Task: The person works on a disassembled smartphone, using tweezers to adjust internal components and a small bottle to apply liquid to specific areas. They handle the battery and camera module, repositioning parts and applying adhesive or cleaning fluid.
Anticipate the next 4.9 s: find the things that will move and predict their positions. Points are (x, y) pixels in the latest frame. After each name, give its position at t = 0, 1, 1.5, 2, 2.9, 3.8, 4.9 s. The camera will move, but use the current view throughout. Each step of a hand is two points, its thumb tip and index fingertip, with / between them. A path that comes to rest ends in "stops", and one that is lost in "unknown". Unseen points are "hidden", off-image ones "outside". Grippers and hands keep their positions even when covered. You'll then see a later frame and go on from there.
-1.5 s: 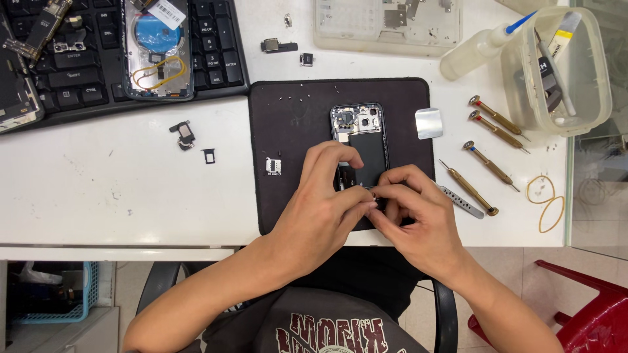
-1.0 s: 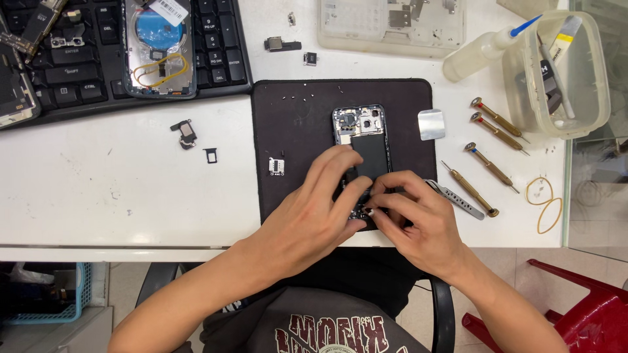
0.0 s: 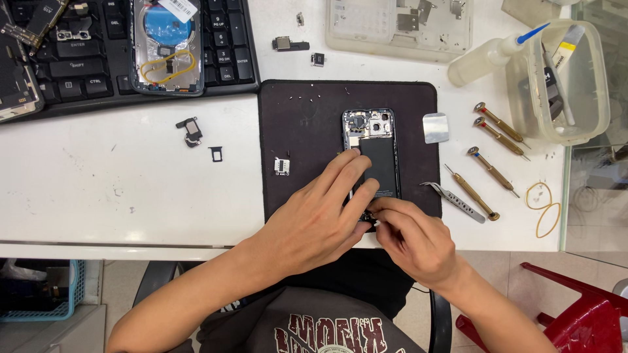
opened smartphone with black battery: (371, 168) (373, 170) (371, 170) (377, 172) (388, 163) (397, 164) (378, 168)
small white adhesive strip: (377, 223) (378, 226) (378, 226) (380, 224) (387, 205) (390, 204) (381, 212)
left hand: (363, 230)/(370, 184) (366, 233)/(369, 183) (364, 230)/(377, 188) (365, 231)/(374, 191) (382, 215)/(379, 192) (382, 203)/(384, 191) (362, 227)/(394, 177)
right hand: (381, 217)/(382, 212) (379, 219)/(382, 214) (381, 220)/(382, 215) (383, 222)/(381, 220) (391, 208)/(389, 205) (388, 212)/(390, 194) (386, 214)/(385, 205)

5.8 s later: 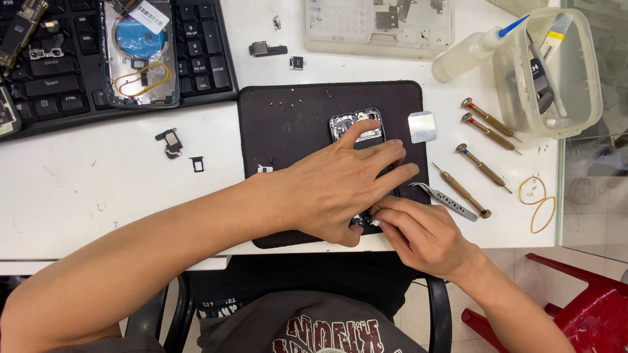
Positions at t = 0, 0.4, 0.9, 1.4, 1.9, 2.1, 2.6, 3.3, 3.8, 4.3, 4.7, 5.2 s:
opened smartphone with black battery: (364, 169) (363, 169) (364, 169) (365, 169) (364, 169) (364, 169) (363, 170) (350, 147) (356, 158) (356, 157) (370, 156) (369, 164)
small white adhesive strip: (376, 223) (375, 220) (378, 220) (380, 222) (381, 226) (379, 227) (379, 235) (416, 242) (495, 192) (479, 191) hidden hidden
left hand: (348, 237)/(407, 168) (347, 237)/(406, 167) (348, 239)/(406, 166) (349, 240)/(407, 166) (348, 238)/(406, 165) (348, 239)/(408, 164) (347, 240)/(405, 166) (340, 218)/(407, 142) (328, 222)/(358, 182) (343, 226)/(358, 187) (342, 148)/(404, 130) (359, 158)/(399, 144)
right hand: (381, 219)/(381, 211) (380, 217)/(380, 211) (381, 217)/(382, 211) (383, 219)/(384, 213) (383, 222)/(386, 216) (383, 223)/(385, 216) (385, 229)/(384, 221) (419, 238)/(422, 232) (503, 190)/(495, 171) (488, 199)/(485, 183) (441, 207)/(446, 188) (443, 202)/(448, 185)

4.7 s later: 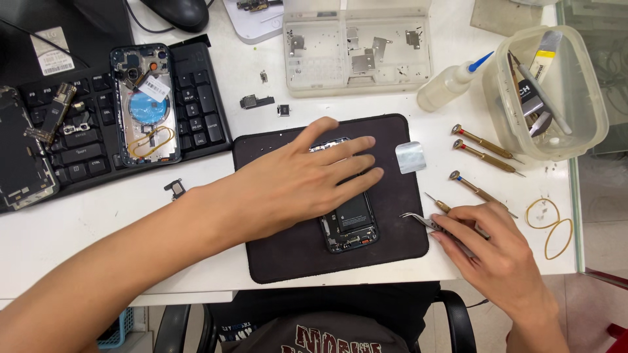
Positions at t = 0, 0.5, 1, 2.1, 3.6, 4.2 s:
opened smartphone with black battery: (343, 195) (350, 199) (339, 235) (334, 227) (321, 233) (321, 233)
thin metal pry card: (410, 157) (410, 157) (410, 157) (400, 155) (324, 209) (323, 209)
curved metal tweezers: (442, 231) (445, 230) (443, 218) stops
left hand: (317, 188)/(375, 169) (339, 194)/(378, 178) (331, 270)/(343, 198) (314, 275)/(298, 210) (313, 273)/(302, 204) (314, 274)/(302, 206)
right hand: (436, 237)/(439, 217) (439, 231)/(441, 214) (436, 223)/(439, 203) (400, 167)/(397, 138) (336, 221)/(328, 204) (333, 211)/(324, 200)

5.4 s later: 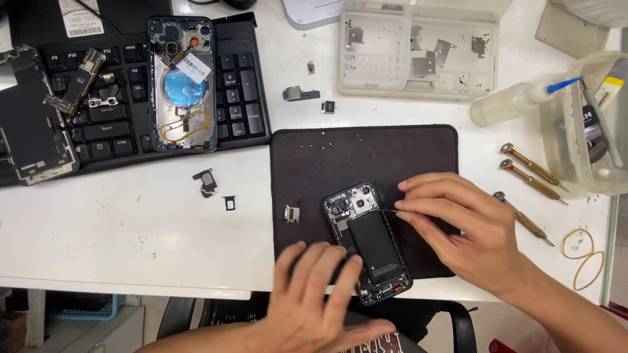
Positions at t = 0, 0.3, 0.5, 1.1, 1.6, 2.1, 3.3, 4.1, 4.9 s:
thin metal pry card: (389, 210) (379, 213) (375, 217) (371, 216) (370, 208) hidden hidden hidden hidden
squeeze bottle with blue nozzle: (508, 103) (508, 103) (508, 103) (508, 103) (508, 103) (508, 103) (458, 217) (444, 214) (444, 214)
left hand: (393, 317)/(352, 244) (372, 320)/(339, 207) (374, 317)/(347, 204) (358, 315)/(354, 198) (358, 319)/(371, 219) (363, 315)/(369, 215) stops
right hand: (405, 214)/(404, 204) (395, 214)/(392, 203) (390, 221)/(386, 208) (384, 224)/(384, 211) (381, 216)/(376, 194) (493, 160)/(513, 139) (445, 238)/(449, 197) (440, 230)/(424, 199) (442, 232)/(422, 198)

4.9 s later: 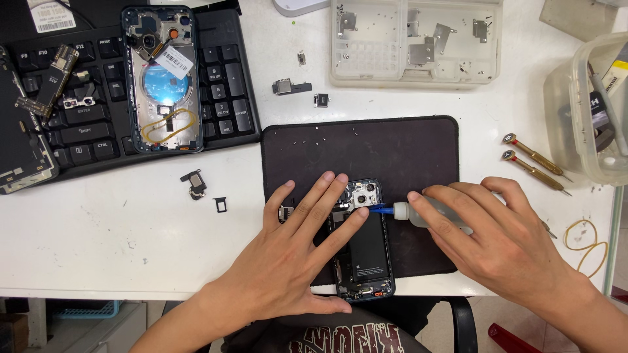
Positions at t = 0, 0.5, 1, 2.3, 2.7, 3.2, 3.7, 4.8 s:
squeeze bottle with blue nozzle: (437, 214) (437, 213) (436, 213) (505, 99) (507, 104) stops
left hand: (352, 320)/(362, 214) (352, 320)/(362, 213) (352, 321)/(362, 214) (349, 319)/(346, 206) (353, 321)/(341, 197) (346, 315)/(347, 196) (347, 314)/(345, 194) (346, 316)/(342, 195)
right hand: (435, 230)/(414, 197) (433, 228)/(414, 195) (434, 227)/(413, 195) (489, 115)/(540, 83) (508, 153)/(596, 103) (366, 215)/(362, 185) (361, 208)/(360, 165) (358, 203)/(357, 164)

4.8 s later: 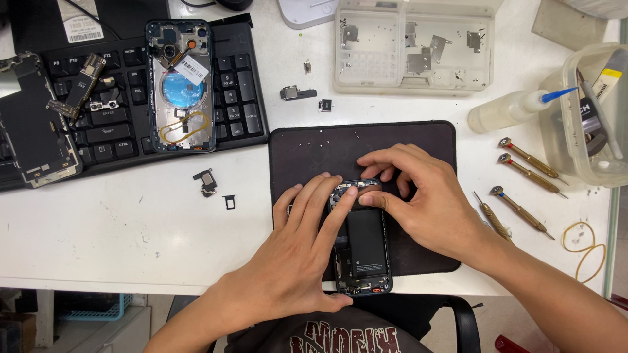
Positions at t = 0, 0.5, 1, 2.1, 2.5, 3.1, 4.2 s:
opened smartphone with black battery: (360, 237) (361, 237) (360, 237) (362, 238) (371, 234) (388, 222) (393, 229)
thin metal pry card: (369, 192) (369, 192) (369, 192) (373, 195) (408, 227) (418, 214) (419, 223)
left hand: (350, 310)/(348, 191) (349, 310)/(349, 192) (350, 310)/(348, 192) (349, 312)/(350, 191) (348, 300)/(374, 200) (372, 204)/(372, 159) (366, 229)/(377, 176)
right hand: (363, 200)/(362, 164) (362, 199)/(362, 163) (361, 200)/(361, 164) (382, 201)/(379, 185) (418, 224)/(419, 218) (433, 215)/(431, 207) (426, 231)/(437, 223)

